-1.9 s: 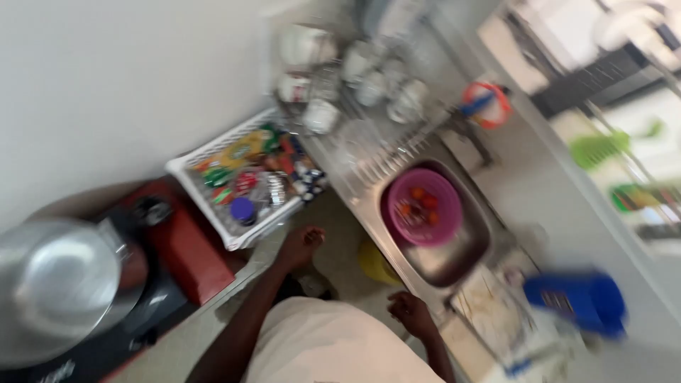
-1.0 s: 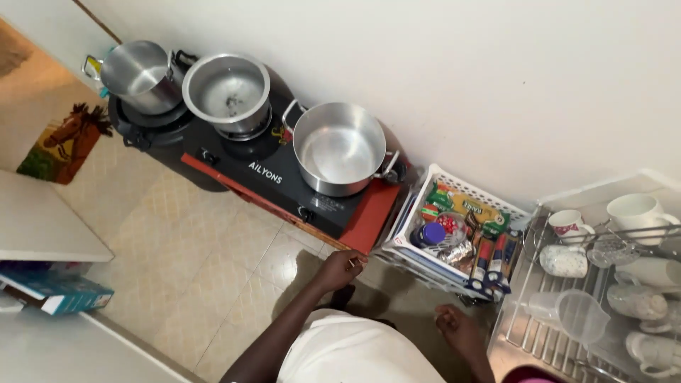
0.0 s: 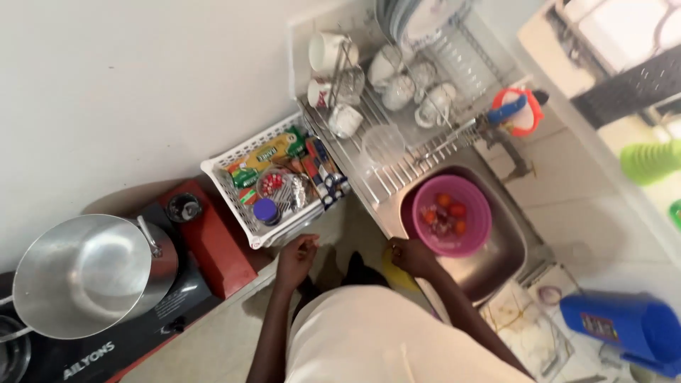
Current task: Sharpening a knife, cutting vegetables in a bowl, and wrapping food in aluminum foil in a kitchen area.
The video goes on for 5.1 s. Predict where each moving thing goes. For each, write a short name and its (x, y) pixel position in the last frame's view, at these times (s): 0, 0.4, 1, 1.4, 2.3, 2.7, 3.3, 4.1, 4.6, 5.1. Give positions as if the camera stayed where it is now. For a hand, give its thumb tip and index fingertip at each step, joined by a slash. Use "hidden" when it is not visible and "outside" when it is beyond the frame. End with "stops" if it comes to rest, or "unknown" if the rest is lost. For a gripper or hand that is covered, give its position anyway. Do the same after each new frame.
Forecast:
dark blue spaghetti packet: (321, 168) (321, 168) (312, 168) (310, 181) (174, 152) (192, 169) (276, 180) (248, 169) stops
green and yellow spaghetti packet: (266, 155) (266, 155) (266, 155) (266, 155) (266, 155) (266, 155) (266, 155) (260, 157) (255, 156) (244, 164)
left hand: (315, 246)/(317, 236) (350, 251)/(350, 244) (303, 289)/(304, 282) (265, 270)/(266, 259) (256, 171)/(239, 149) (243, 159)/(233, 145) (266, 237)/(271, 231) (252, 263)/(259, 260) (247, 279)/(252, 274) (248, 170)/(246, 162)
right hand: (393, 261)/(389, 249) (402, 237)/(403, 228) (318, 180)/(328, 169) (327, 149)/(329, 153) (280, 178)/(255, 178) (273, 198)/(284, 182) (318, 192)/(323, 198) (281, 150)/(269, 143) (277, 155)/(265, 138) (263, 192)/(264, 159)

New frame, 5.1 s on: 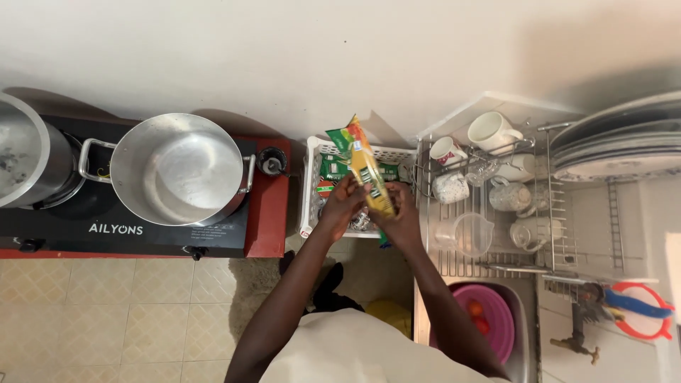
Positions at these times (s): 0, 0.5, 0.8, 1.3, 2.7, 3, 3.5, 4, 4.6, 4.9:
green and yellow spaghetti packet: (366, 176) (376, 183) (377, 190) (389, 194) (312, 258) (297, 258) (310, 243) (340, 198) (341, 215) (343, 221)
green and yellow spaghetti packet: (335, 167) (335, 167) (335, 167) (335, 167) (349, 165) (350, 163) (397, 136) (413, 179) (373, 202) (371, 202)
left hand: (371, 186)/(365, 173) (372, 188)/(378, 173) (370, 189)/(372, 174) (371, 210)/(368, 195) (314, 273)/(313, 269) (305, 271)/(304, 270) (322, 243)/(321, 235) (338, 204)/(346, 186) (329, 217)/(337, 195) (339, 224)/(345, 195)
right hand: (366, 212)/(386, 185) (376, 220)/(381, 208) (377, 220)/(374, 215) (375, 223)/(371, 210) (377, 175)/(375, 156) (371, 175)/(371, 158) (406, 169)/(409, 152) (402, 216)/(413, 190) (376, 236)/(376, 219) (378, 234)/(381, 219)

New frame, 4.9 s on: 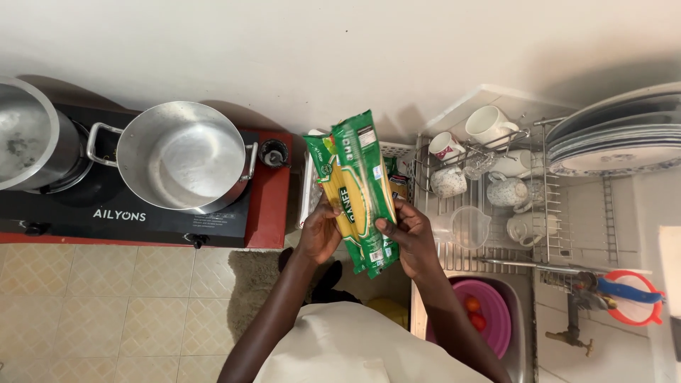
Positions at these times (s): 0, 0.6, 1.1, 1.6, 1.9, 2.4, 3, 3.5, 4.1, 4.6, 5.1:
dark blue spaghetti packet: (399, 191) (399, 191) (399, 191) (399, 191) (399, 191) (399, 191) (399, 191) (399, 191) (394, 185) (386, 168) (351, 154)
green and yellow spaghetti packet: (338, 202) (331, 197) (301, 203) hidden hidden hidden hidden hidden hidden hidden hidden
green and yellow spaghetti packet: (367, 191) (347, 196) (319, 200) (273, 232) (249, 251) (232, 248) (287, 211) (316, 184) (238, 217) (218, 225) (217, 236)
green and yellow spaghetti packet: (365, 143) (365, 143) (365, 143) (365, 143) (353, 131) (340, 126) (376, 98) (309, 114) (294, 184) (255, 191) (263, 205)
left hand: (336, 213)/(342, 185) (360, 203)/(351, 184) (330, 196)/(326, 179) (282, 243)/(276, 213) (259, 263)/(251, 232) (245, 261)/(239, 232) (294, 212)/(295, 192) (342, 172)/(341, 159) (281, 221)/(271, 194) (266, 228)/(250, 203) (270, 238)/(255, 213)
right hand: (373, 220)/(376, 206) (361, 222)/(372, 206) (350, 263)/(358, 218) (360, 161)/(361, 157) (333, 162)/(328, 151) (339, 156)/(334, 146) (422, 121)/(440, 104) (373, 234)/(387, 213) (375, 206)/(400, 195) (387, 197)/(397, 160) (385, 158)/(364, 143)

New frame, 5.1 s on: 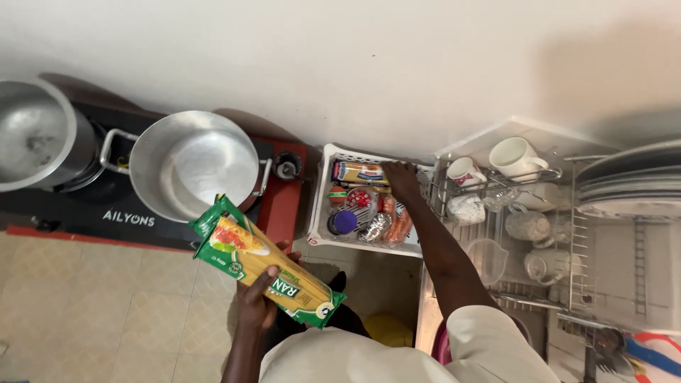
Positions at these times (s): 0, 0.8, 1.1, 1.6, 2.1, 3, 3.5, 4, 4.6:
green and yellow spaghetti packet: hidden (251, 223) (195, 269) (179, 311) outside (19, 327) outside outside (28, 269)
green and yellow spaghetti packet: (221, 263) (270, 238) (207, 275) (176, 304) outside outside (24, 277) (65, 205) (65, 212)
green and yellow spaghetti packet: (270, 264) (297, 253) (309, 269) (178, 375) outside (73, 205) (58, 215) hidden hidden
left hand: (276, 268)/(262, 236) (283, 230)/(279, 212) (246, 271)/(224, 240) (204, 316)/(205, 301) (110, 377)/(105, 360) outside outside/(7, 269) outside (17, 253)/(60, 249)
right hand: (400, 179)/(380, 162) (317, 250)/(325, 206) (330, 253)/(339, 221) (198, 346)/(223, 294) outside/(163, 337) (67, 234)/(90, 204) (21, 294)/(60, 243) (75, 218)/(93, 195) outside/(24, 245)

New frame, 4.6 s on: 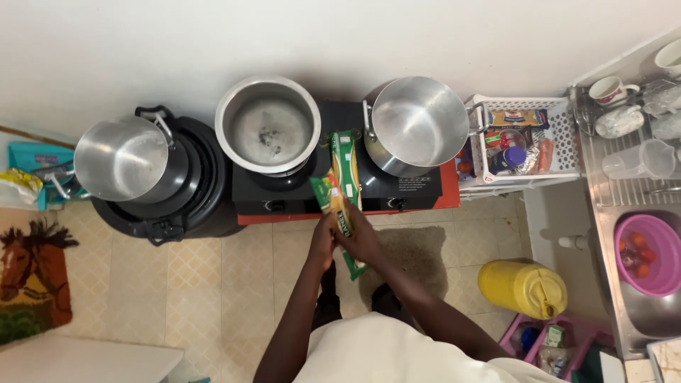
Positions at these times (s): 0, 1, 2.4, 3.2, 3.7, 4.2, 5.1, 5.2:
green and yellow spaghetti packet: (338, 218) (346, 157) hidden hidden hidden hidden hidden hidden
left hand: (336, 204)/(330, 207) (355, 185)/(340, 169) unknown
right hand: (331, 231)/(342, 195) (344, 196)/(353, 165) outside outside outside outside outside outside

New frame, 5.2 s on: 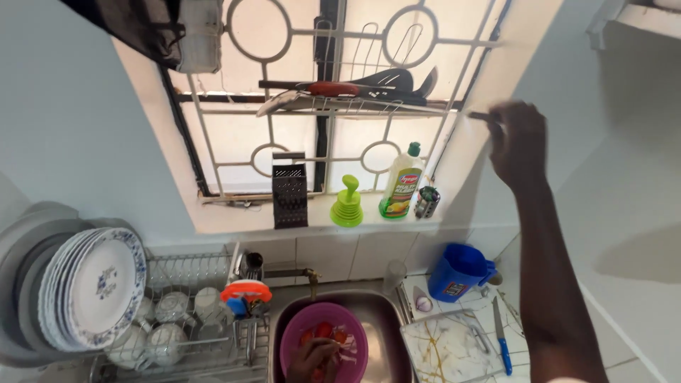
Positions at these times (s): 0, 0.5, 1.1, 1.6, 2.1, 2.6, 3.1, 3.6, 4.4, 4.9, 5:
flat metal file with wooden handle: (420, 110) (412, 230) outside outside outside (32, 378) (330, 294) (371, 308) (348, 323) (328, 335) (348, 327)
blue-handled kitchen knife: (238, 311) (238, 311) (238, 311) (236, 310) (280, 255) (295, 318) (419, 309) (365, 326) (402, 302) (440, 266) (370, 338)
left hand: (334, 355)/(341, 347) (405, 314)/(395, 284) outside outside outside outside (322, 353)/(327, 357) (355, 362)/(358, 374) outside outside outside
right hand: (487, 118)/(489, 113) (417, 288)/(408, 278) (323, 348)/(318, 341) (226, 292)/(242, 286) (333, 240)/(336, 245) (362, 337)/(357, 349) (421, 356)/(409, 343) (403, 339)/(405, 340) (415, 320)/(415, 327) (445, 294)/(445, 309) (416, 347)/(411, 351)

